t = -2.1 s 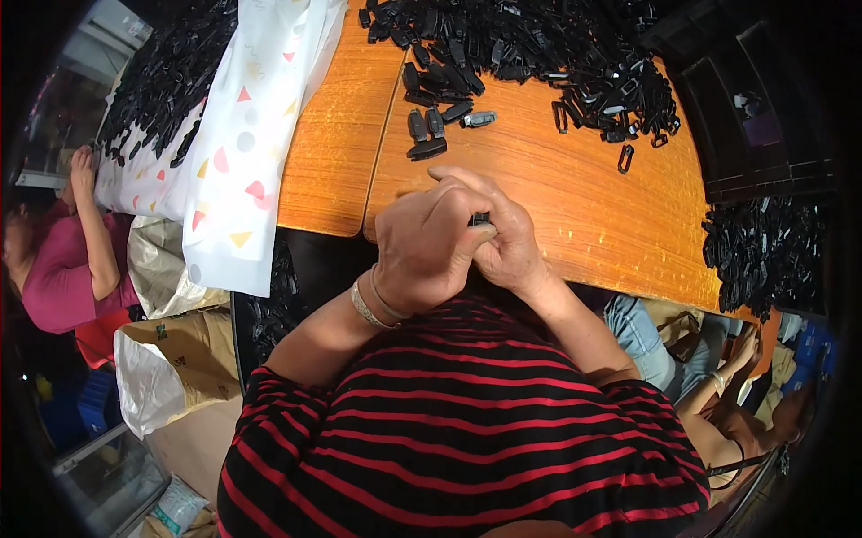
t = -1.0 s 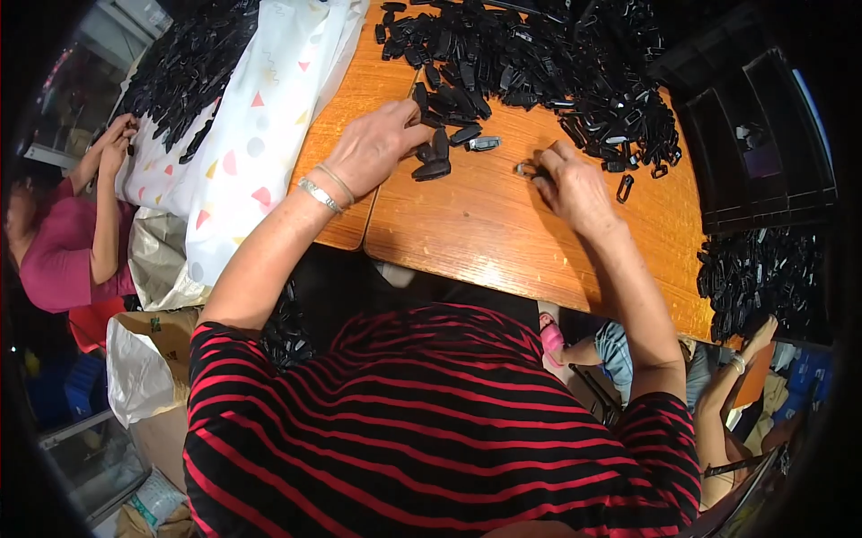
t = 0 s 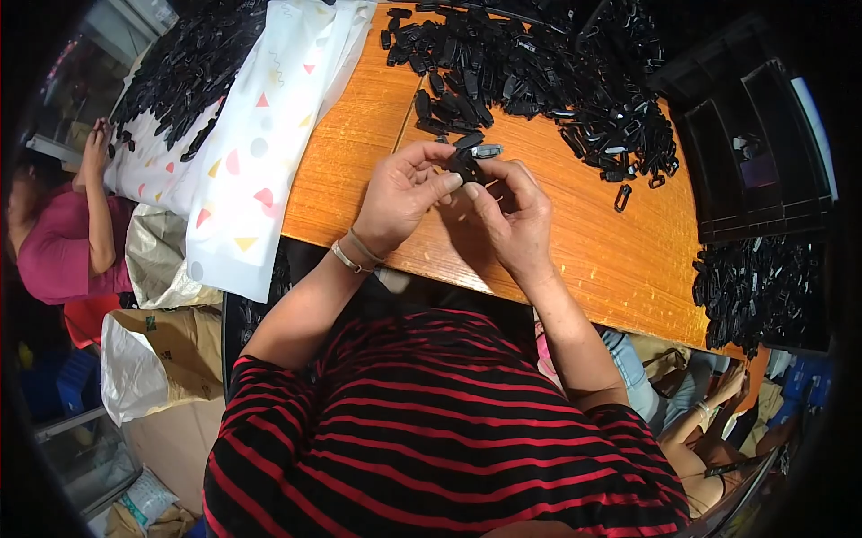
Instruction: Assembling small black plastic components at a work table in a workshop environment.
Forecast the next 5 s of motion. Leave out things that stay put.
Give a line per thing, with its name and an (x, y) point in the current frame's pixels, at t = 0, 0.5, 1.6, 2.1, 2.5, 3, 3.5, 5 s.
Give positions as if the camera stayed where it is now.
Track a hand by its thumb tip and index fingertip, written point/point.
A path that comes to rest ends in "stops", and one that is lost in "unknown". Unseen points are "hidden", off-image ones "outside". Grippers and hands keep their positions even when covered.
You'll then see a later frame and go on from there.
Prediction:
black plastic clip body: (459, 161) (445, 180) hidden hidden hidden hidden hidden hidden
black plastic loop frame: (474, 171) (460, 193) hidden hidden hidden hidden hidden hidden
black plastic clip body: hidden hidden (443, 183) (439, 182) (455, 178) (467, 175) (465, 178) (406, 246)
black plastic loop frame: hidden hidden (569, 136) (532, 169) (493, 175) (483, 182) (479, 188) hidden
left hand: (456, 177)/(460, 154) (448, 187)/(456, 171) (433, 195)/(436, 179) (440, 188)/(435, 173) (452, 184)/(455, 168) (459, 185)/(463, 164) (457, 189)/(461, 168) (391, 208)/(403, 228)
right hand: (470, 186)/(476, 164) (455, 204)/(466, 177) (573, 143)/(581, 134) (539, 176)/(549, 166) (492, 190)/(507, 189) (480, 190)/(486, 172) (473, 199)/(480, 180) (422, 248)/(423, 215)

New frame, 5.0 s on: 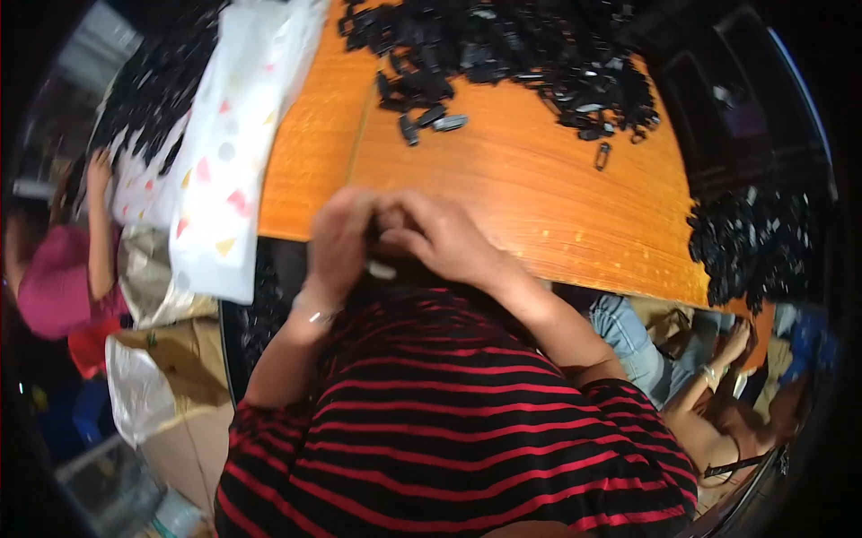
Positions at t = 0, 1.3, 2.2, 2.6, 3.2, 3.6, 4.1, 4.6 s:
black plastic clip body: (408, 129) (402, 141) (426, 161) hidden hidden hidden hidden hidden
black plastic loop frame: (602, 156) (473, 174) (439, 170) hidden hidden hidden hidden hidden
black plastic clip body: hidden (532, 128) (532, 128) (532, 128) (532, 128) (518, 133) (500, 147) (488, 143)
left hand: (360, 193)/(376, 212) (400, 152)/(397, 135) (429, 177)/(432, 153) (421, 183)/(433, 191) (279, 257)/(276, 255) (471, 154)/(472, 136) (490, 148)/(496, 140) (481, 142)/(490, 136)
right hand: (397, 229)/(394, 196) (485, 183)/(490, 166) (438, 181)/(445, 161) (407, 211)/(420, 167) (528, 146)/(527, 133) (525, 143)/(528, 128) (514, 147)/(510, 148) (531, 121)/(534, 111)

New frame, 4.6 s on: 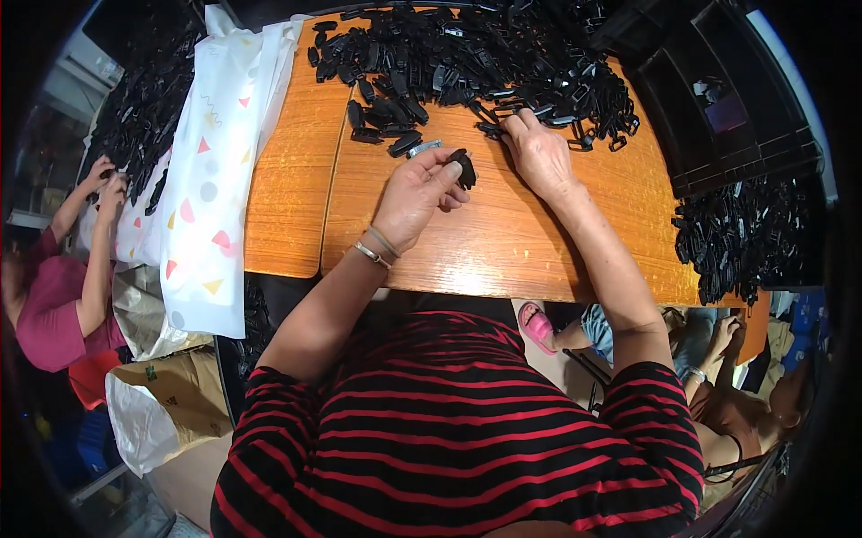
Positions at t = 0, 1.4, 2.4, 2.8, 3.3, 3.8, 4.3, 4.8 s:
black plastic loop frame: (496, 129) (477, 181) hidden hidden hidden hidden hidden hidden
glossy black plastic clip body: (423, 148) (423, 148) (423, 148) (423, 148) (441, 156) (413, 161) (417, 156) (414, 181)
black plastic loop frame: (497, 134) (497, 134) (497, 134) (479, 159) (455, 148) (424, 154) (413, 168) (406, 195)
left hand: (456, 164)/(465, 156) (458, 182)/(463, 158) (287, 270)/(285, 256) (418, 154)/(416, 144) (430, 160)/(427, 148) (416, 170)/(422, 147) (414, 170)/(415, 149) (414, 184)/(422, 162)
right hand: (507, 137)/(509, 127) (473, 193)/(479, 175) (488, 143)/(497, 132) (479, 166)/(497, 160) (458, 163)/(472, 156) (439, 175)/(448, 164) (434, 178)/(437, 150) (425, 197)/(431, 167)

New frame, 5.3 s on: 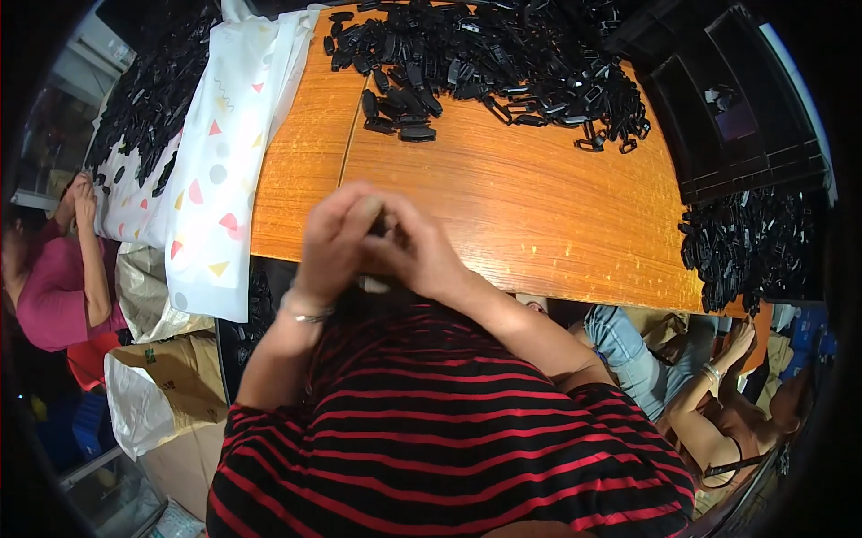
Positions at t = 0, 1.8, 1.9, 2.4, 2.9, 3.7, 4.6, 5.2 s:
black plastic clip body: (418, 133) (441, 152) (441, 151) (433, 158) (440, 204) hidden hidden hidden
black plastic loop frame: (497, 110) (461, 157) (455, 158) (444, 169) hidden hidden hidden hidden
black plastic clip body: (380, 126) (380, 126) (380, 126) (380, 126) (380, 126) (380, 126) (375, 139) (425, 161)
black plastic loop frame: (531, 121) (531, 121) (531, 121) (531, 121) (531, 121) (522, 110) (483, 163) (447, 159)
left hand: (370, 200)/(383, 213) (438, 158)/(438, 143) (434, 160)/(436, 145) (438, 170)/(440, 145) (432, 191)/(445, 194) (340, 195)/(338, 180) (382, 145)/(372, 126) (420, 164)/(423, 144)
right hand: (375, 239)/(375, 196) (461, 169)/(467, 158) (454, 168)/(460, 156) (442, 181)/(452, 164) (418, 217)/(424, 168) (523, 121)/(546, 120) (500, 169)/(500, 160) (460, 175)/(469, 157)

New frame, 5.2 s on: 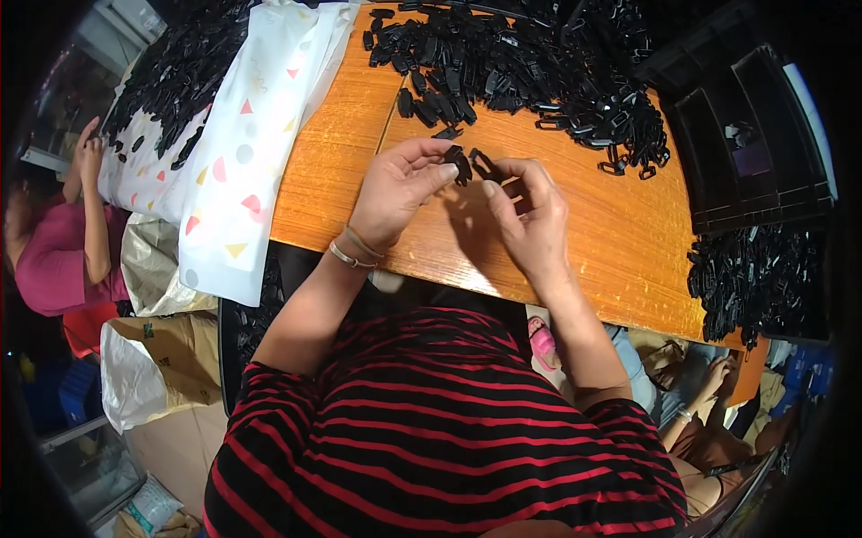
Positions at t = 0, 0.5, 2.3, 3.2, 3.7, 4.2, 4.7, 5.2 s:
black plastic loop frame: (485, 167) (471, 180) hidden hidden hidden hidden hidden hidden
black plastic clip body: (447, 134) (447, 134) (448, 152) (445, 137) (445, 148) (428, 192) hidden hidden
black plastic loop frame: (551, 124) (551, 124) (538, 148) (461, 142) (457, 156) hidden hidden hidden
left hand: (451, 168)/(455, 148) (454, 181)/(458, 154) (439, 158)/(436, 142) (443, 149)/(448, 128) (449, 161)/(453, 133) (418, 170)/(434, 180) (276, 262)/(278, 250) (434, 129)/(437, 98)
right hand: (489, 183)/(499, 167) (465, 193)/(475, 175) (545, 148)/(551, 138) (468, 153)/(472, 130) (457, 170)/(460, 145) (405, 207)/(420, 159) (583, 172)/(592, 152) (563, 164)/(559, 139)

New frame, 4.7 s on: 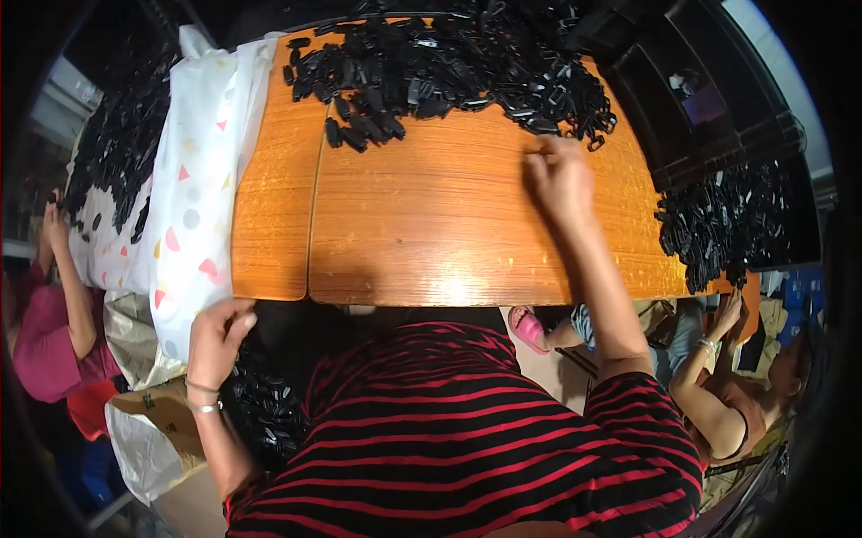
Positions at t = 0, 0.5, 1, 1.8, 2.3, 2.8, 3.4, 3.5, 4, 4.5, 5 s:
black plastic clip body: hidden hidden (374, 181) (391, 202) (403, 190) (399, 187) (394, 219) hidden hidden hidden hidden
black plastic loop frame: hidden hidden (467, 174) (445, 229) (433, 218) (416, 195) hidden hidden hidden hidden hidden
black plastic clip body: hidden hidden hidden (335, 177) (335, 177) (335, 177) (335, 177) (335, 177) (335, 177) (343, 177) (360, 176)
black plastic loop frame: hidden (481, 142) (444, 179) (437, 184) (437, 184) (437, 184) (437, 184) (437, 184) (437, 184) (440, 194) (442, 195)
left hand: (247, 313)/(247, 301) (372, 150)/(369, 117) (372, 194)/(371, 165) (381, 203)/(375, 198) (395, 205)/(394, 187) (397, 206)/(397, 182) (387, 212)/(402, 208) (387, 218)/(403, 222) (289, 301)/(290, 301) (340, 180)/(340, 163) (363, 182)/(364, 164)
right hand: (531, 159)/(537, 137) (509, 155)/(500, 132) (472, 179)/(467, 162) (432, 212)/(449, 197) (448, 220)/(439, 204) (415, 205)/(416, 187) (388, 232)/(404, 186) (379, 242)/(392, 194) (391, 248)/(385, 215) (458, 196)/(453, 180) (458, 203)/(463, 192)

